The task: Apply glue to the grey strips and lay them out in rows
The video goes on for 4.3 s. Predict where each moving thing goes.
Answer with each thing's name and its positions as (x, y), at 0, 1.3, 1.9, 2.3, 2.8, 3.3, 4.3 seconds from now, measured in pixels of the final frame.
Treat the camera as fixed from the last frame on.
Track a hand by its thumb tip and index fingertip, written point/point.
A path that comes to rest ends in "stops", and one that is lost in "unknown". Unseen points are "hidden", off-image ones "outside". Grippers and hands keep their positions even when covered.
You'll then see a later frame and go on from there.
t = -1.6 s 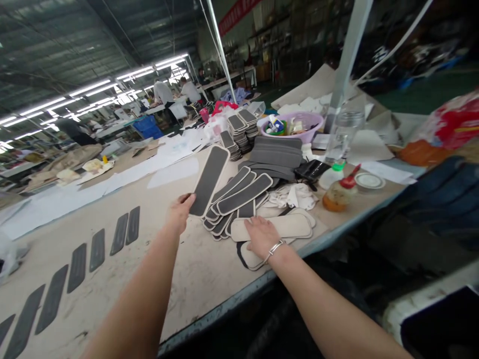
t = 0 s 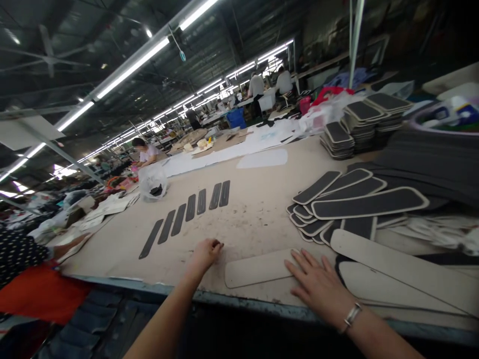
grey strip: (225, 193) (240, 239) (253, 267) (260, 268) (265, 268) stops
beige backing strip: (269, 267) (266, 266) (264, 276) (264, 276) (264, 276) (264, 276) (263, 271)
left hand: (222, 244)/(221, 247) (221, 234)/(224, 231) (218, 268)/(220, 264) (229, 268)/(225, 274) (229, 267)/(227, 275) (229, 267)/(228, 274) (232, 274)/(234, 272)
right hand: (298, 285)/(285, 264) (301, 245)/(298, 233) (300, 258)/(298, 247) (297, 252)/(301, 253) stops

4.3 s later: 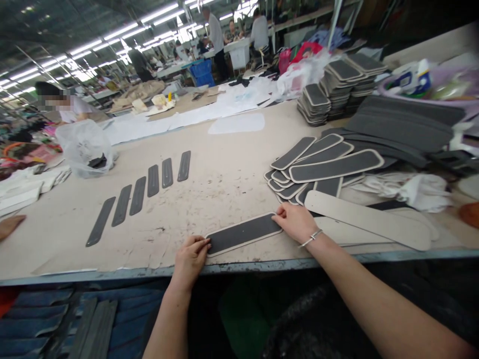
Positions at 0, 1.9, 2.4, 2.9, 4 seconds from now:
grey strip: (242, 233) (250, 230) (246, 211) (241, 190) (286, 154)
beige backing strip: (242, 236) (248, 236) (245, 215) (243, 192) (286, 156)
beige backing strip: (367, 219) hidden hidden (354, 208) (258, 233)
left hand: (210, 245)/(212, 242) (225, 261)/(216, 232) unknown

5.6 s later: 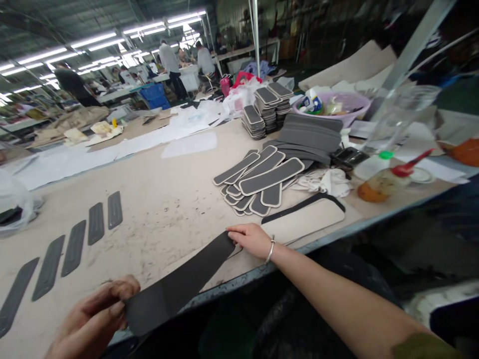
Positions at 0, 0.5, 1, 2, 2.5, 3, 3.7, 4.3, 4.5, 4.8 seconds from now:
grey strip: (182, 282) (201, 262) (207, 260) (213, 256) (210, 258) (213, 256) (210, 258) (207, 258) (207, 258) (211, 256)
beige backing strip: (225, 269) (225, 269) (225, 269) (225, 269) (225, 269) (225, 269) (201, 264) (200, 265) (202, 264) (206, 262)
right hand: (230, 235)/(225, 231) (235, 233)/(236, 228) (236, 233)/(236, 230) (238, 234)/(235, 229) (238, 234)/(234, 228) (238, 233)/(235, 229) (235, 234)/(234, 228) (184, 310)/(183, 268) (203, 288)/(206, 249) (224, 269)/(226, 235)

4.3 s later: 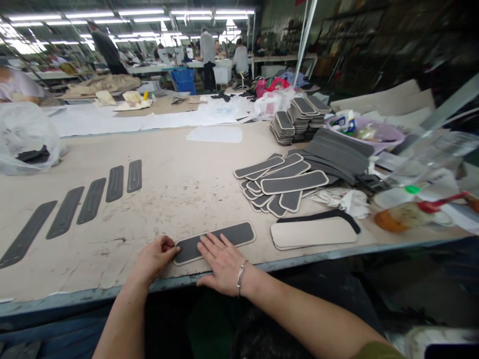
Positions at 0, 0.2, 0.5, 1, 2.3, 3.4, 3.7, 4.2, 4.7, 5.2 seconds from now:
grey strip: (215, 242) (214, 243) (218, 241) (224, 238) (273, 171) stops
grey strip: (135, 176) (135, 176) (135, 176) (135, 176) (135, 176) (135, 176) (135, 176) (135, 176) (167, 222) (197, 256)
beige backing strip: (215, 244) (214, 245) (218, 244) (225, 241) (274, 172) (274, 172) (274, 172) (274, 172) hidden hidden
beige backing strip: (314, 232) (314, 232) (314, 232) (314, 232) (321, 233) (225, 250) (221, 251) (216, 251) (211, 245) (212, 248)
left hand: (180, 247)/(173, 248) (179, 247)/(173, 248) (176, 239)/(174, 236) (198, 265)/(198, 239) (291, 215)/(290, 199) (139, 199)/(139, 200) (137, 192)/(138, 194) (140, 186)/(138, 187) (133, 228)/(135, 222) (153, 267)/(154, 261)
right hand: (197, 280)/(201, 242) (216, 265)/(222, 232) (235, 255)/(241, 225) (235, 255)/(241, 225) (299, 240)/(296, 220) (242, 243)/(238, 231) (240, 249)/(234, 233) (238, 250)/(230, 241) (239, 231)/(234, 224) (248, 229)/(245, 235)

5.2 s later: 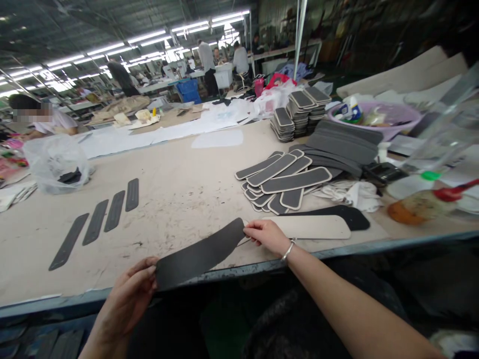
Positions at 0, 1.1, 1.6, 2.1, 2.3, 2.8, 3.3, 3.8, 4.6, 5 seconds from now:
grey strip: (201, 256) (219, 244) (216, 246) (216, 246) (217, 246) (219, 244) (222, 244) (212, 249) (223, 241) (226, 241)
beige backing strip: (236, 258) (236, 258) (236, 258) (236, 258) (236, 258) (236, 258) (224, 247) (213, 252) (224, 243) (227, 243)
left hand: (159, 267)/(161, 262) (183, 259)/(179, 259) (182, 258)/(177, 262) (182, 257)/(178, 262) (182, 257)/(178, 261) (182, 257)/(177, 262) (183, 258)/(178, 259) (183, 258)/(183, 256) (197, 249)/(194, 236) (210, 271)/(203, 245)
right hand: (246, 230)/(245, 235) (249, 229)/(252, 236) (251, 230)/(253, 236) (250, 230)/(253, 235) (250, 230)/(253, 236) (249, 230)/(253, 236) (249, 231)/(254, 234) (225, 247)/(225, 229) (235, 256)/(238, 228) (236, 255)/(238, 228)

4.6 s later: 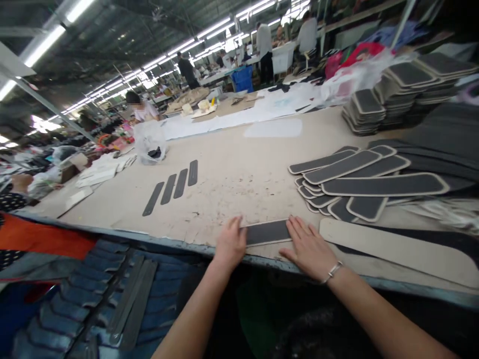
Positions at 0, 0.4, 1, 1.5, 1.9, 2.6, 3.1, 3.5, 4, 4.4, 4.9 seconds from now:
grey strip: (268, 231) (270, 232) (252, 230) (307, 158) (325, 165) stops
grey strip: (193, 173) (193, 173) (193, 173) (193, 173) (193, 173) (193, 173) (193, 173) (199, 176) (210, 183) (246, 225) (252, 226)
beige backing strip: (268, 233) (270, 235) (254, 232) (309, 161) (324, 167) stops
beige backing strip: (397, 251) (397, 251) (397, 251) (389, 244) (408, 243) (282, 237) (256, 240) stops
left hand: (249, 231)/(246, 219) (257, 254)/(251, 229) (245, 235)/(240, 227) (316, 157)/(302, 155) (342, 227)/(337, 212) (242, 228)/(240, 221) (195, 188)/(194, 188) unknown
right hand: (283, 249)/(288, 223) (284, 249)/(289, 223) (310, 240)/(312, 216) (349, 251)/(350, 217) (350, 239)/(345, 221) (307, 248)/(304, 221) (297, 246)/(291, 227) (291, 245)/(283, 225) (303, 234)/(289, 226) (297, 223)/(291, 228) (303, 217)/(301, 221)

